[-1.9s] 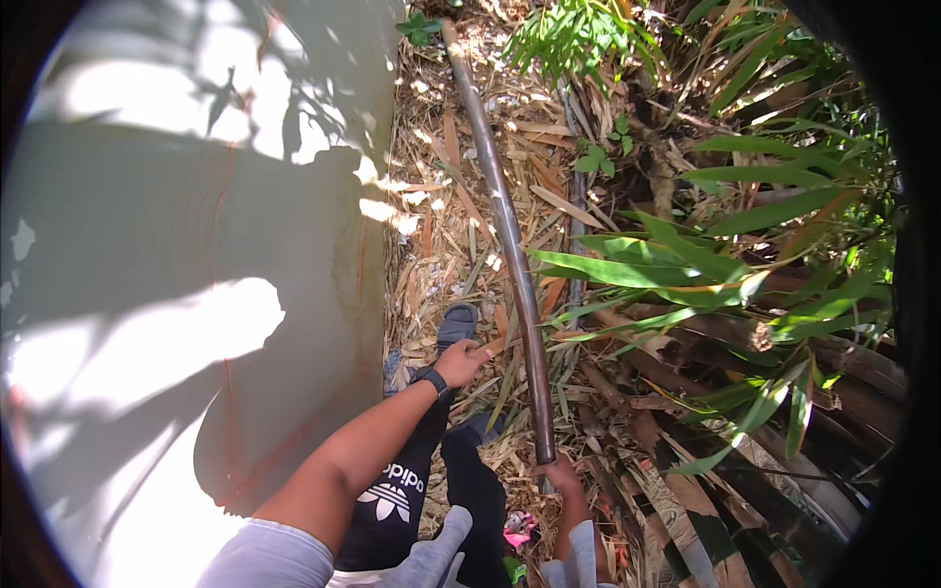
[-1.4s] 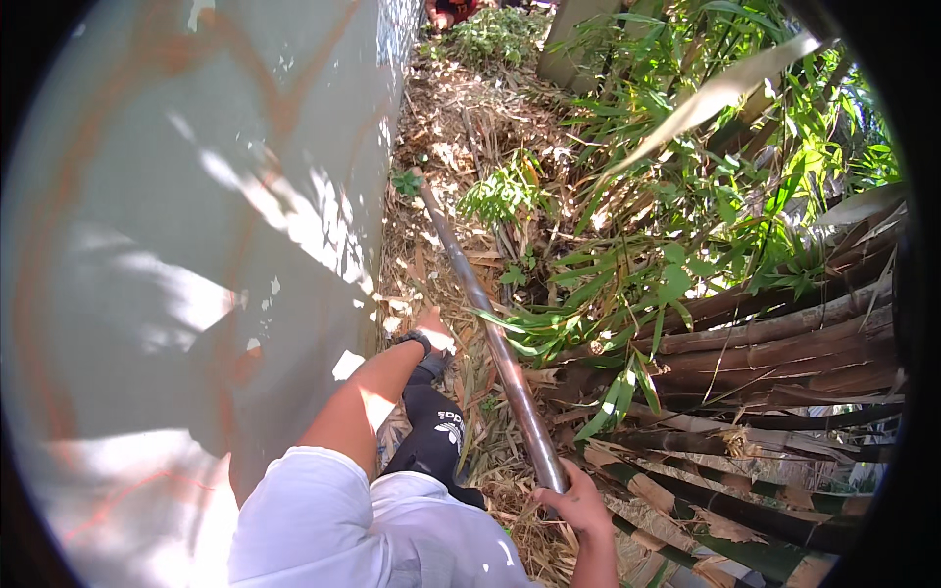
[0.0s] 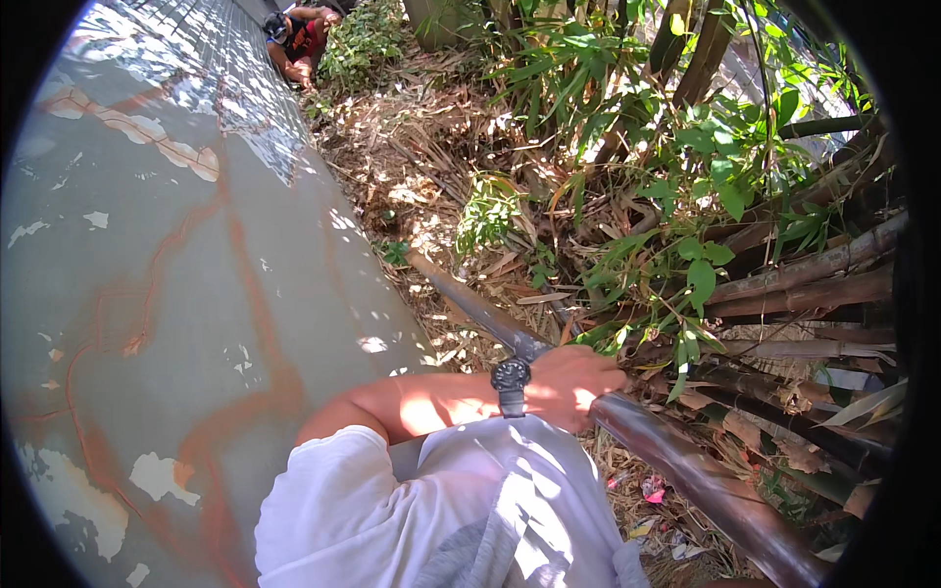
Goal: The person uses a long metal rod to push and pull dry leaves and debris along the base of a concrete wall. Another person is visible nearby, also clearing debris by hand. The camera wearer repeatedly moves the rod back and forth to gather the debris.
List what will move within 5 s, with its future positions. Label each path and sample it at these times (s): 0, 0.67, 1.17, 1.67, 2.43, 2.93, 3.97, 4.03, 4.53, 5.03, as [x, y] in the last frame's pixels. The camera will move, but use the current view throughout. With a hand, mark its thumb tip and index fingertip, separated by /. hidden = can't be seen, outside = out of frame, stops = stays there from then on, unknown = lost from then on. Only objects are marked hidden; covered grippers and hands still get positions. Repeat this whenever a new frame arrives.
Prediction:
long brown metal rod: [566, 382] [558, 380] [562, 368] [565, 359] [576, 388] [570, 351] [554, 368] [557, 364] [553, 382] [597, 382]
left hand: [583, 412]/[605, 392] [539, 375]/[549, 351] [507, 348]/[520, 331] [530, 359]/[546, 336] [536, 374]/[549, 367] [536, 345]/[547, 323] [512, 361]/[517, 339] [511, 358]/[517, 334] [510, 343]/[521, 329] [562, 386]/[590, 365]

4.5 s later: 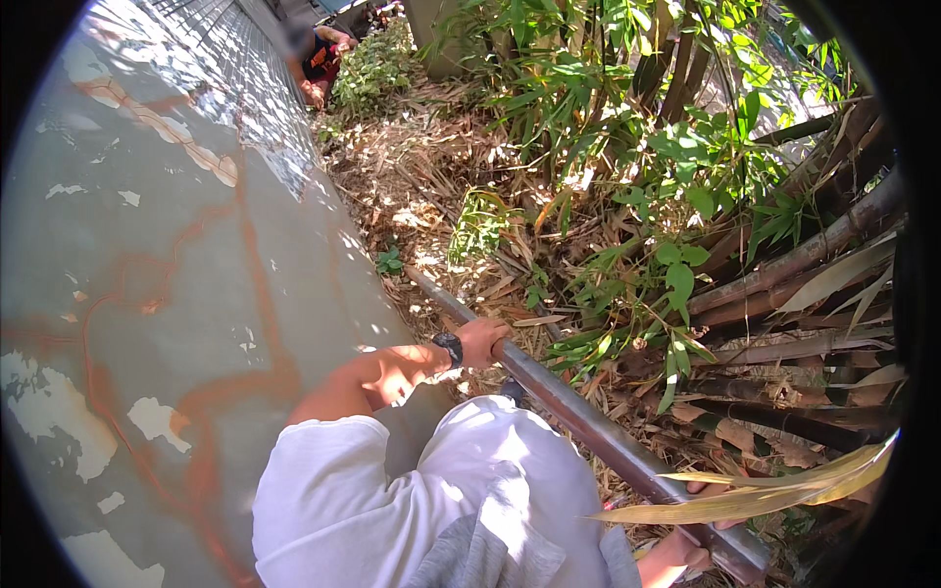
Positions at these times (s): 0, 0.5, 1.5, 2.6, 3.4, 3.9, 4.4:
long brown metal rod: [537, 379] [580, 381] [544, 369] [627, 445] [613, 454] [551, 398] [523, 386]
left hand: [500, 352]/[511, 338] [546, 385]/[572, 365] [463, 360]/[457, 345] [592, 433]/[609, 417] [594, 450]/[606, 429] [594, 487]/[583, 475] [571, 487]/[563, 480]

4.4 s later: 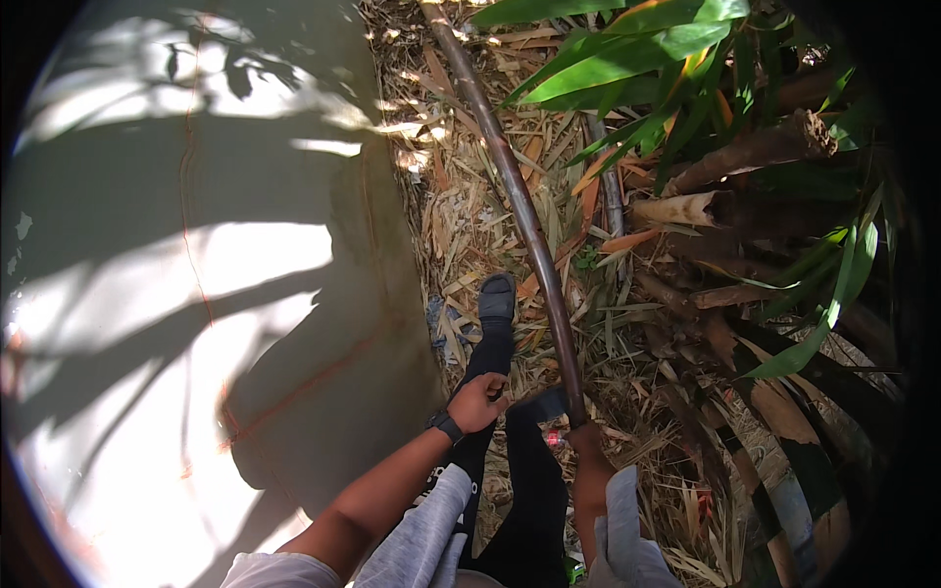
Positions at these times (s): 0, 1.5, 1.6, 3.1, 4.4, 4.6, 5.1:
long brown metal rod: [520, 206] [592, 483] outside hidden [499, 230] [520, 194] hidden
left hand: [507, 400]/[502, 378] [514, 346]/[500, 292] [513, 324]/[495, 267] unknown
right hand: [563, 438]/[581, 431] outside/[704, 586] outside unknown

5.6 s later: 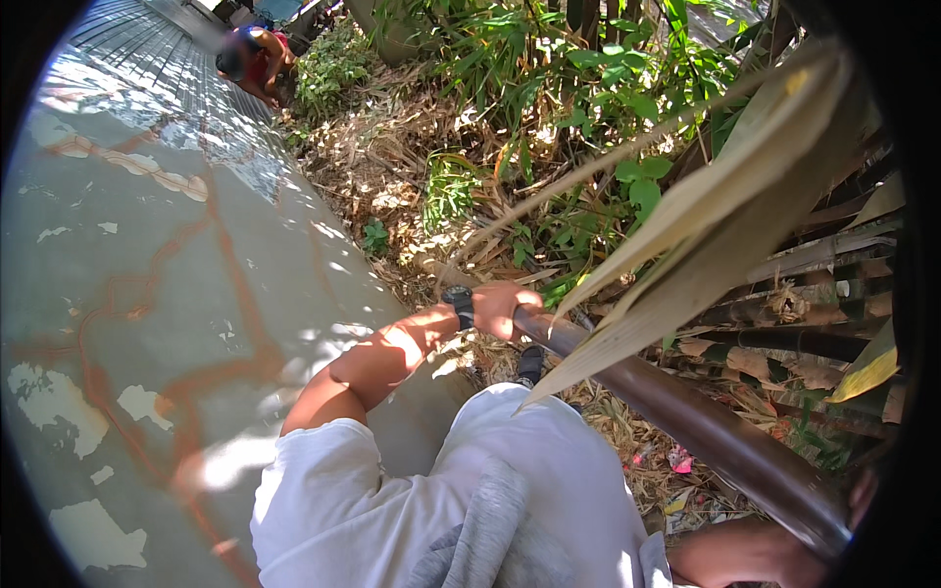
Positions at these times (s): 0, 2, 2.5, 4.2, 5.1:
long brown metal rod: [581, 347] [580, 330] [572, 350] [588, 370] [551, 382]
left hand: [518, 340]/[537, 317] [514, 320]/[531, 291] [478, 351]/[475, 335] [551, 374]/[571, 351] [513, 363]/[513, 353]

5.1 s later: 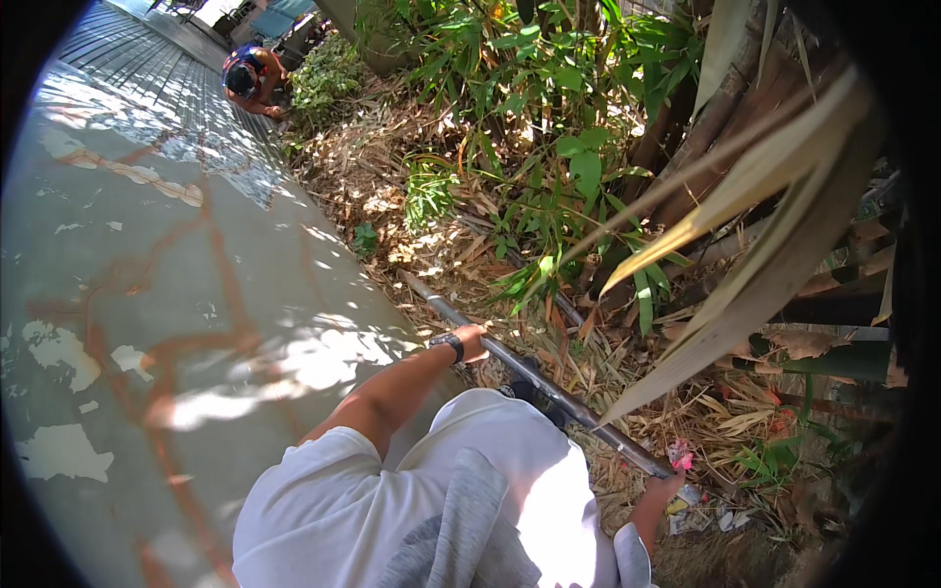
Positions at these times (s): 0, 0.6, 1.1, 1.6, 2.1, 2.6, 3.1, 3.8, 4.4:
long brown metal rod: [529, 372] [546, 380] [537, 331] [559, 341] [557, 358] [542, 370] [542, 324] [548, 349] [548, 346]
left hand: [489, 352]/[489, 343] [493, 355]/[503, 335] [499, 320]/[509, 302] [493, 348]/[494, 327] [468, 363]/[465, 348] [494, 335]/[502, 318] [528, 340]/[545, 315] [467, 354]/[465, 342] [525, 385]/[515, 371]
right hand: [681, 464]/[675, 463] [752, 580]/[789, 543] [718, 477]/[774, 432] [741, 442]/[750, 432] [720, 452]/[715, 450] [689, 560]/[723, 518] unknown

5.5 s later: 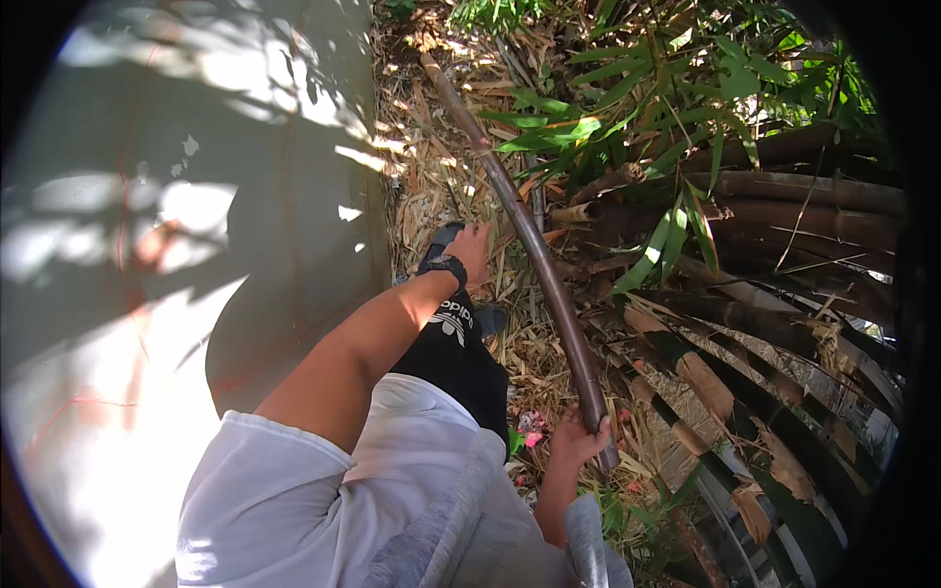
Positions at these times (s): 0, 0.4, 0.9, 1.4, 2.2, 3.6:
long brown metal rod: [526, 232] [530, 223] [528, 256] [600, 246] [464, 275] [601, 302]
left hand: [489, 272]/[487, 227] [444, 176]/[426, 123] [473, 193]/[503, 186] [486, 195]/[517, 176] [426, 224]/[443, 188] [510, 256]/[545, 234]
right hand: [607, 420]/[599, 408] [552, 470]/[622, 407] outside unknown

